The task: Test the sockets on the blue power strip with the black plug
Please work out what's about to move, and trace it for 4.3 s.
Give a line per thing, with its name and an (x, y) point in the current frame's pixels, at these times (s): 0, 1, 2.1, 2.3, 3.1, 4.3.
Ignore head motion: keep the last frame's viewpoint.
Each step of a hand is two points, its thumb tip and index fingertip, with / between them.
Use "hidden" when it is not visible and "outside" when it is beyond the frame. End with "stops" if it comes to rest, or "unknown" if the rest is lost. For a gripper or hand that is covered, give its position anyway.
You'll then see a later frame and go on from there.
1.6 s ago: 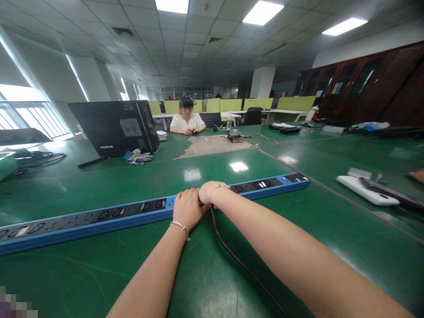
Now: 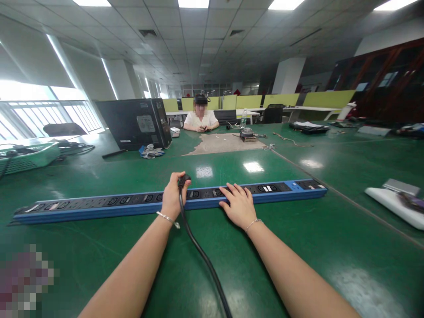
black power plug with cord: (183, 181) (170, 195) (124, 188) (127, 194) (132, 199) (157, 189)
left hand: (187, 181)/(183, 175) (175, 197)/(174, 190) (132, 189)/(126, 183) (133, 194)/(130, 188) (138, 202)/(137, 192) (159, 192)/(160, 183)

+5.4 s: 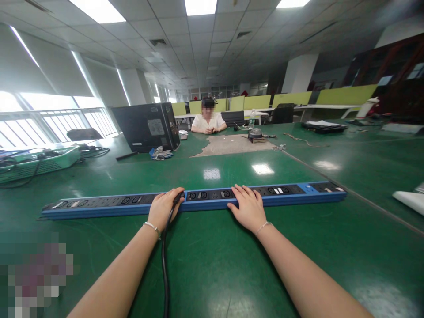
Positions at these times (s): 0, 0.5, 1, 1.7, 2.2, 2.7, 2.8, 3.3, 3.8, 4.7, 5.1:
black power plug with cord: (179, 196) (205, 185) (214, 192) (217, 194) (213, 197) (214, 196) (221, 185) (264, 186) (263, 190) (303, 182) (301, 184)
left hand: (183, 198)/(184, 191) (206, 187)/(207, 179) (214, 194)/(218, 185) (217, 200)/(219, 188) (209, 198)/(211, 190) (213, 200)/(210, 191) (216, 202)/(210, 190) (220, 204)/(210, 190) stops
right hand: (230, 203)/(231, 189) (229, 203)/(231, 189) (229, 203)/(231, 189) (225, 203)/(222, 187) (212, 198)/(209, 188) (216, 195)/(210, 185) (223, 189)/(217, 179) (268, 185)/(263, 180) (261, 190)/(256, 184) (308, 182)/(303, 177) (303, 182)/(298, 177)

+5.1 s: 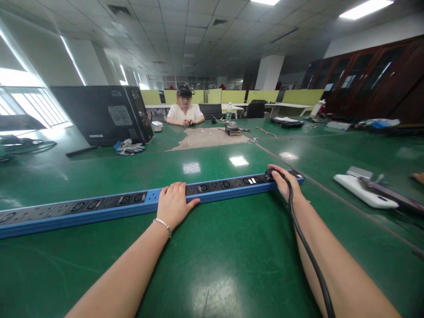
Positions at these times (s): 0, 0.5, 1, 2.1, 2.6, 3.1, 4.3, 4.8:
black power plug with cord: (271, 173) (270, 174) (270, 177) (279, 171) (278, 174) (286, 166) (270, 176) (274, 166)
right hand: (272, 172)/(269, 167) (272, 173)/(268, 168) (269, 179)/(264, 172) (280, 172)/(277, 169) (277, 175)/(276, 171) (285, 170)/(281, 164) (268, 177)/(267, 172) (274, 169)/(270, 165)

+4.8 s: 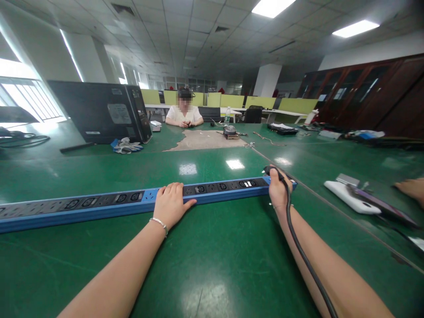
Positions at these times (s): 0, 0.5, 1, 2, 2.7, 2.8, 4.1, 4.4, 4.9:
black power plug with cord: (269, 170) (236, 181) (235, 183) (218, 180) (186, 188) (189, 187) (188, 187) stops
left hand: (194, 200)/(184, 186) (195, 200)/(184, 185) (195, 200)/(185, 185) (194, 200)/(185, 185) (183, 193)/(185, 186) (185, 192)/(185, 184) (190, 197)/(185, 181) (188, 195)/(186, 181) (184, 195)/(186, 177)
right hand: (269, 172)/(266, 169) (237, 180)/(235, 175) (233, 183)/(231, 178) (219, 177)/(216, 172) (183, 183)/(182, 179) (185, 184)/(183, 178) (188, 183)/(188, 179) (187, 185)/(187, 180) (186, 195)/(186, 182)

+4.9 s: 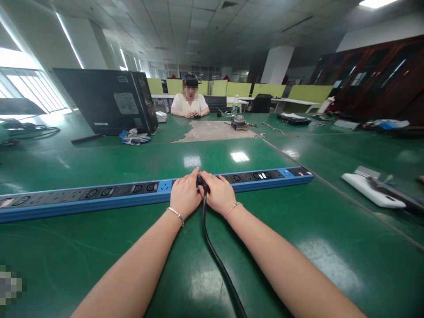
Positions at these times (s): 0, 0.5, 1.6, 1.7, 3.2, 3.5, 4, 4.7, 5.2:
black power plug with cord: (201, 181) (204, 184) (135, 165) (114, 175) (115, 190) (89, 177) (160, 179) (163, 186) (188, 178)
left hand: (198, 187)/(199, 169) (204, 185)/(208, 175) (143, 168)/(140, 160) (125, 175)/(121, 167) (124, 193)/(126, 181) (109, 180)/(109, 170) (164, 182)/(164, 173) (169, 189)/(169, 179) (192, 181)/(191, 170)
right hand: (201, 187)/(200, 173) (206, 203)/(208, 181) (209, 199)/(208, 181) (209, 199)/(208, 181) (216, 199)/(211, 182) (216, 199)/(210, 182) (216, 198)/(210, 182) (225, 191)/(220, 179) (225, 191)/(220, 179)

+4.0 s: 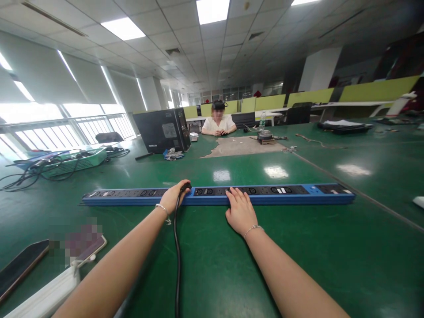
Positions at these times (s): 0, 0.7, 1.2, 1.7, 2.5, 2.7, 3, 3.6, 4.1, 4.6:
black power plug with cord: (185, 186) (187, 192) (206, 187) (217, 186) (219, 197) (217, 190) (219, 191) (223, 188) (269, 187) (269, 189)
left hand: (188, 189)/(189, 182) (191, 195)/(192, 187) (209, 190)/(209, 181) (220, 188)/(220, 181) (217, 196)/(221, 185) (214, 193)/(215, 185) (215, 194)/(215, 187) (218, 195)/(215, 187) (225, 203)/(215, 187) (225, 202)/(215, 187)
right hand: (231, 208)/(227, 192) (240, 202)/(235, 191) (240, 202)/(236, 191) (239, 201)/(235, 190) (219, 205)/(213, 187) (216, 193)/(216, 184) (217, 190)/(217, 185) (219, 184)/(221, 179) (267, 180)/(264, 179) (262, 188)/(263, 182)

